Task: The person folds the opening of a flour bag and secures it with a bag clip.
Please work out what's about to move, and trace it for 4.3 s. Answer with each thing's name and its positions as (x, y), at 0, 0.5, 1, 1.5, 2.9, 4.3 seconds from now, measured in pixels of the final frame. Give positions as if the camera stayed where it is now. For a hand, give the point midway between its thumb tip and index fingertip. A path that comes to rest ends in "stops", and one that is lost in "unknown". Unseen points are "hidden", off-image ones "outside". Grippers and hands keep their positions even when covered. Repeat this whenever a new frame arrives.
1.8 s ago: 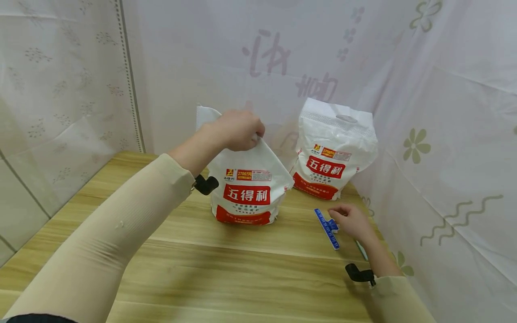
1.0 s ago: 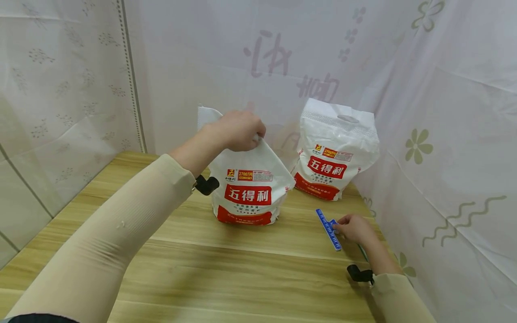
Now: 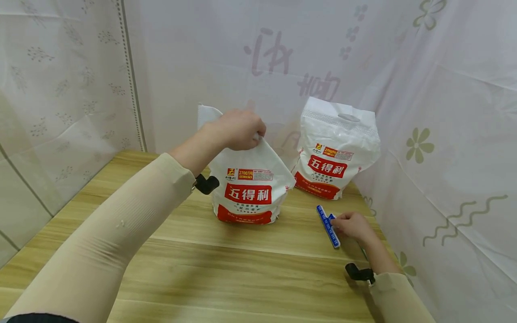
blue bag clip: (328, 226) (330, 213) (332, 201) (331, 192) (340, 184) (304, 153)
right hand: (344, 223) (346, 212) (344, 206) (346, 192) (357, 177) (322, 144)

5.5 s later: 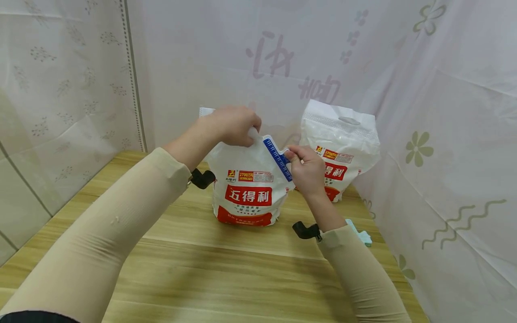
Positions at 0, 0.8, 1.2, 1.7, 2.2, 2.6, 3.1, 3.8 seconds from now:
right hand: (295, 150) (291, 152) (290, 152) (289, 152) (289, 153) (288, 153) (294, 152) (300, 178)

